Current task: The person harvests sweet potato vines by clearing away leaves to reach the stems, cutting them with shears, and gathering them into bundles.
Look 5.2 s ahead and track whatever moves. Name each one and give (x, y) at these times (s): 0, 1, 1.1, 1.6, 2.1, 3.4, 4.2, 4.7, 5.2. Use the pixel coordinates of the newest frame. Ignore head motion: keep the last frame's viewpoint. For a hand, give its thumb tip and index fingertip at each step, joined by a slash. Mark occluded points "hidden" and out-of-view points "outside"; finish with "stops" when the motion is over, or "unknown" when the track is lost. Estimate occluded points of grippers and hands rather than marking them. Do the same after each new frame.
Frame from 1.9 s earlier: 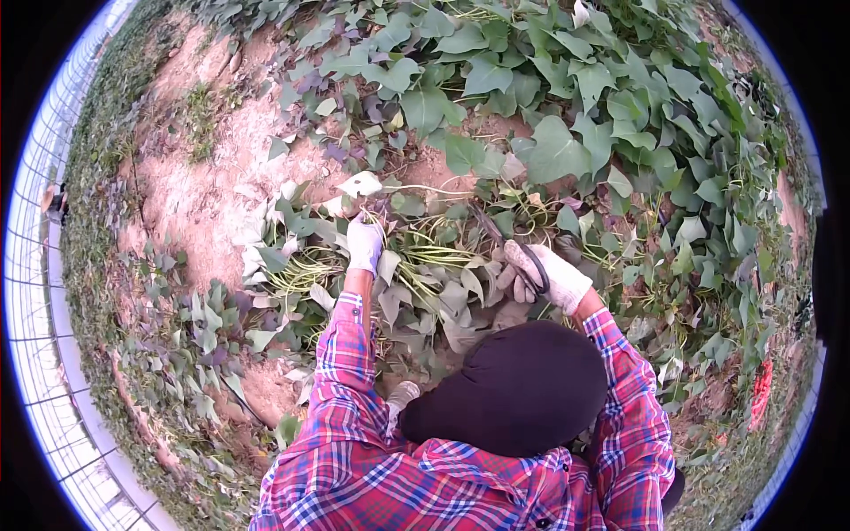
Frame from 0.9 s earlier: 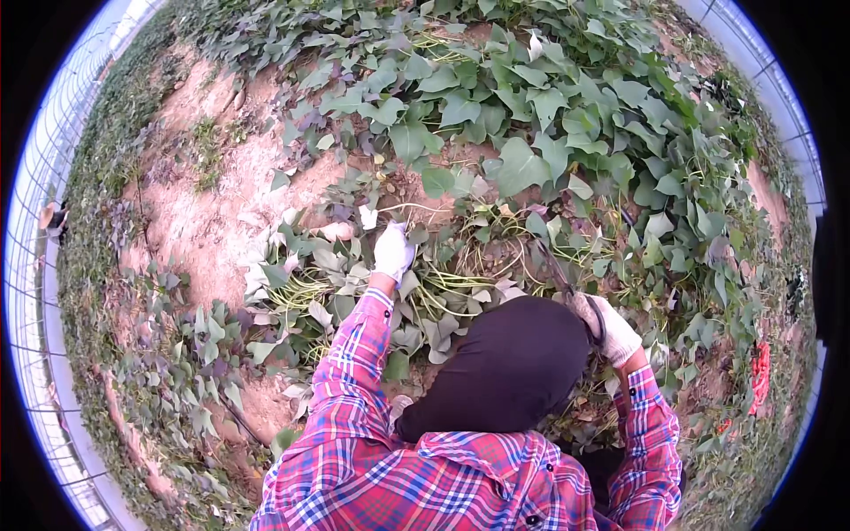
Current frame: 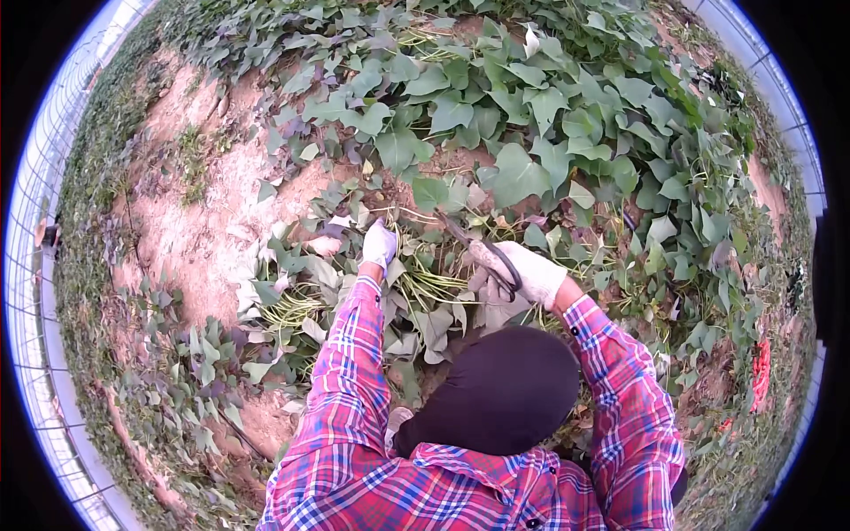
dark metal shears: (477, 247) (449, 234) (478, 239) (676, 357) (684, 456) (668, 463) (669, 472) (706, 342) (708, 255)
large bundle of sweet potato vines: (412, 276) (406, 281) (392, 278) (311, 283) (378, 239) (486, 329) (465, 271) (586, 225) (528, 240)
left hand: (392, 228)/(382, 220) (387, 230)/(383, 228) (370, 232)/(363, 228) (238, 250)/(250, 237) (341, 132)/(333, 123) (582, 296)/(578, 280) (559, 208)/(542, 194) (645, 186)/(635, 180) (552, 194)/(546, 196)
right hand: (477, 243)/(469, 265) (439, 230)/(448, 249) (470, 241)/(471, 257) (673, 354)/(664, 365) (680, 456)/(672, 457) (667, 475)/(657, 467) (666, 483)/(660, 478) (724, 246)/(722, 251) (709, 266)/(706, 254)

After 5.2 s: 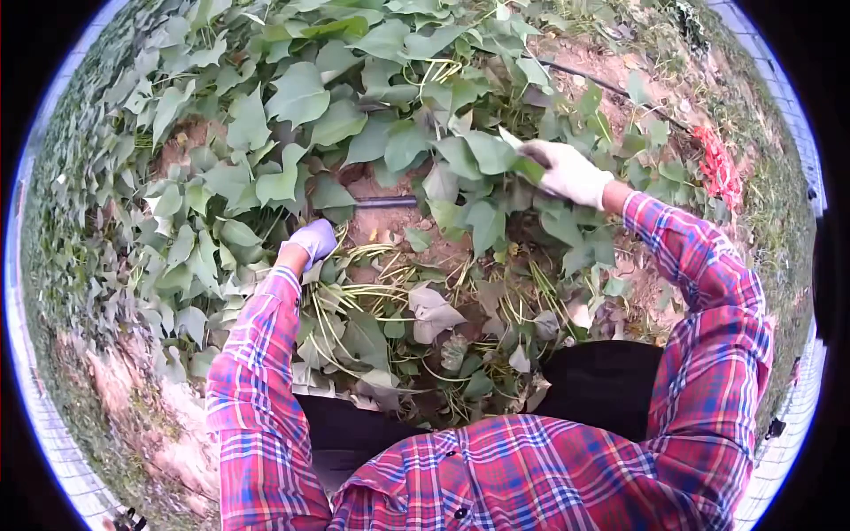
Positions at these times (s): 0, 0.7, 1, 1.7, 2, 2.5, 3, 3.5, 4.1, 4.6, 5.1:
dark metal shears: (523, 154) (591, 75) (579, 191) (603, 138) (610, 123) (598, 117) (586, 117) (603, 109) (590, 118) (594, 117) (589, 101)
large bundle of sweet potato vines: (345, 299) (361, 273) (521, 198) (504, 204) (500, 203) (479, 208) (482, 208) (523, 190) (562, 177) (519, 199) (528, 192)
left hand: (328, 241)/(328, 243) (344, 201)/(345, 203) (543, 136)/(535, 115) (536, 146)/(529, 141) (529, 150)/(520, 139) (507, 158)/(509, 145) (510, 159)/(513, 146) (536, 144)/(532, 122) (578, 121)/(565, 111) (529, 131)/(515, 124) (542, 124)/(529, 115)
right hand: (533, 171)/(522, 153) (597, 103)/(583, 79) (589, 197)/(581, 184) (605, 134)/(593, 146) (616, 122)/(605, 141) (596, 109)/(586, 128) (579, 111)/(579, 127) (599, 118)/(606, 108) (592, 141)/(590, 119) (593, 121)/(587, 128) (589, 96)/(580, 119)

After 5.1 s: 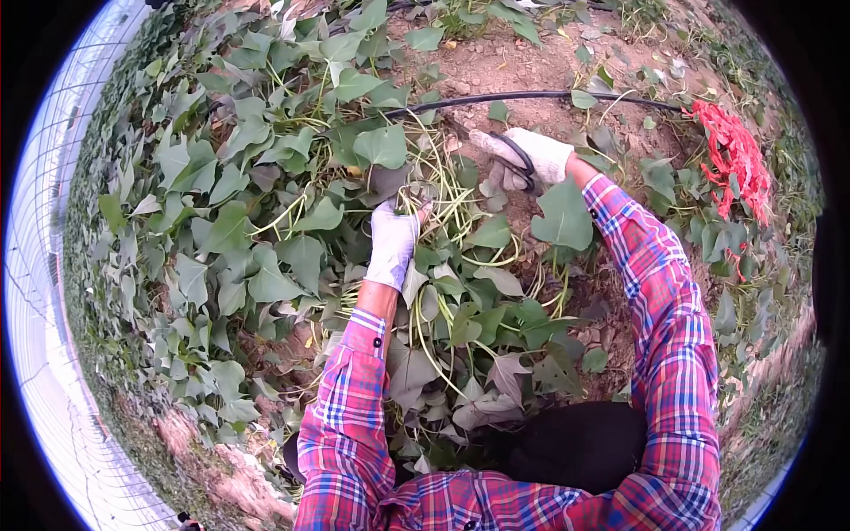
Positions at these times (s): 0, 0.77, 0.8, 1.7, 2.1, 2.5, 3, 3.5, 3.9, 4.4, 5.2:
dark metal shears: (490, 143) (492, 158) (493, 160) (505, 202) (392, 174) (289, 266) (283, 315) (245, 395) (108, 460) (237, 413) (167, 368)
large bundle of sweet potato vines: (422, 299) (432, 257) (432, 257) (253, 363) (332, 352) (324, 392) (325, 419) (322, 461) (263, 436) (299, 461) (263, 449)
left hand: (431, 203)/(419, 190) (431, 156)/(427, 147) (430, 158)/(426, 148) (196, 366)/(174, 354) (307, 337)/(288, 293) (325, 363)/(308, 324) (316, 400)/(296, 369) (310, 444)/(268, 381) (207, 403)/(190, 390) (179, 424)/(168, 412) (189, 487)/(188, 462)
right hand: (480, 142)/(489, 170) (475, 147)/(492, 182) (478, 149)/(491, 180) (502, 210)/(497, 201) (384, 251)/(381, 193) (311, 333)/(297, 278) (301, 372)/(289, 305) (283, 430)/(245, 382) (182, 493)/(93, 411) (269, 445)/(217, 382) (236, 405)/(177, 345)

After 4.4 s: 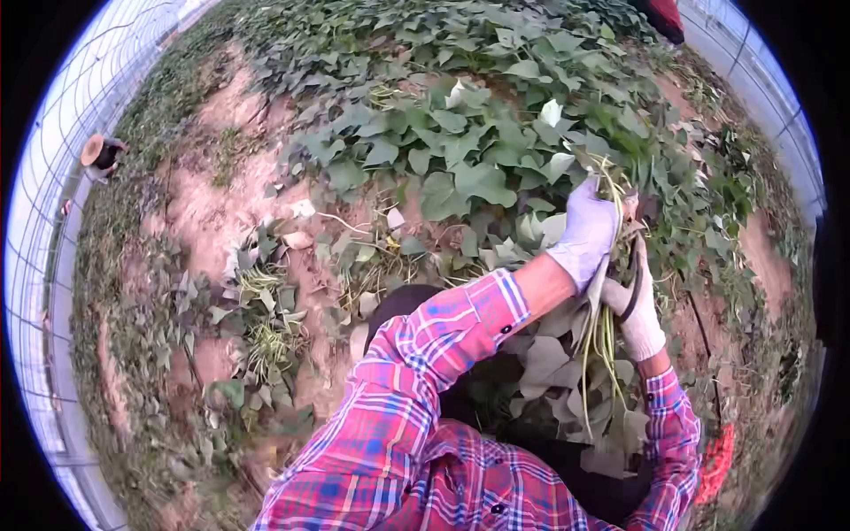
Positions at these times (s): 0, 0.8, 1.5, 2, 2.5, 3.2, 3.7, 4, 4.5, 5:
dark metal shears: (635, 252) (645, 189) (639, 230) (657, 268) (658, 260) (691, 274) (713, 303) (629, 296) (584, 245) (586, 276)
large bundle of sweet potato vines: (591, 305) (584, 268) (601, 286) (601, 316) (578, 324) (533, 272) (475, 205) (239, 190) (216, 176) (287, 206)
left hand: (632, 200)/(626, 183) (580, 191)/(569, 184) (576, 226)/(579, 210) (596, 263)/(586, 220) (594, 233)/(594, 231) (541, 201)/(570, 209) (427, 135)/(434, 121) (205, 165)/(205, 155) (245, 181)/(253, 160) (291, 241)/(298, 213)
right hand: (596, 276)/(632, 228) (610, 240)/(628, 183) (611, 277)/(646, 207) (627, 315)/(666, 241) (624, 314)/(663, 249) (688, 281)/(683, 260) (722, 293)/(711, 267) (633, 290)/(618, 276) (573, 247)/(573, 245) (573, 281)/(575, 284)

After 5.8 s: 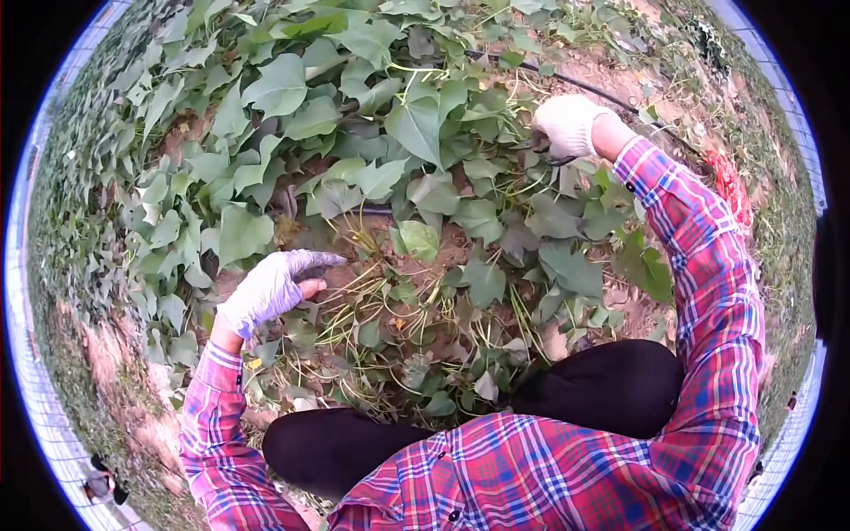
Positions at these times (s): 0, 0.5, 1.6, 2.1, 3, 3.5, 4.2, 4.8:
dark metal shears: (547, 143) hidden (573, 96) (603, 146) (607, 118) (582, 114) (579, 110) (576, 106)
small bunch of sweet potato vines: hidden hidden hidden hidden hidden (527, 73) (511, 66) (516, 59)
left hand: (320, 284)/(337, 259) (265, 383)/(279, 383) (515, 28)/(522, 55) (478, 33)/(483, 34) (543, 193)/(559, 172) (537, 101)/(528, 88) (525, 90)/(521, 89) (540, 86)/(531, 76)
right hand: (558, 147)/(548, 139) (546, 134)/(543, 134) (576, 93)/(571, 101) (614, 146)/(600, 154) (613, 120)/(603, 128) (592, 111)/(581, 120) (587, 98)/(572, 119) (582, 91)/(565, 117)

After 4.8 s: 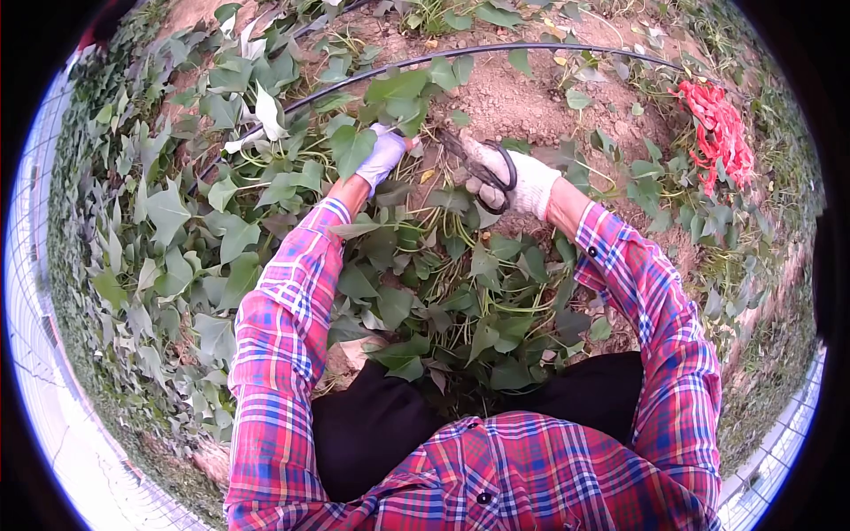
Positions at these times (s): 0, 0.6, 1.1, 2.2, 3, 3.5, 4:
dark metal shears: (470, 163) (472, 177) (482, 153) (483, 173) (488, 170) (491, 205) (448, 248)
small bunch of sweet potato vines: (382, 119) (408, 134) (388, 137) (390, 132) (385, 138) (240, 391) (238, 249)
left hand: (424, 141)/(411, 124) (427, 160)/(405, 156) (396, 152)/(390, 149) (439, 154)/(434, 153) (418, 155)/(412, 158) (148, 388)/(169, 388) (282, 246)/(276, 215)
right hand: (468, 142)/(464, 179) (471, 159)/(469, 194) (476, 134)/(471, 164) (478, 166)/(479, 192) (482, 172)/(486, 193) (483, 200)/(487, 216) (432, 258)/(444, 258)

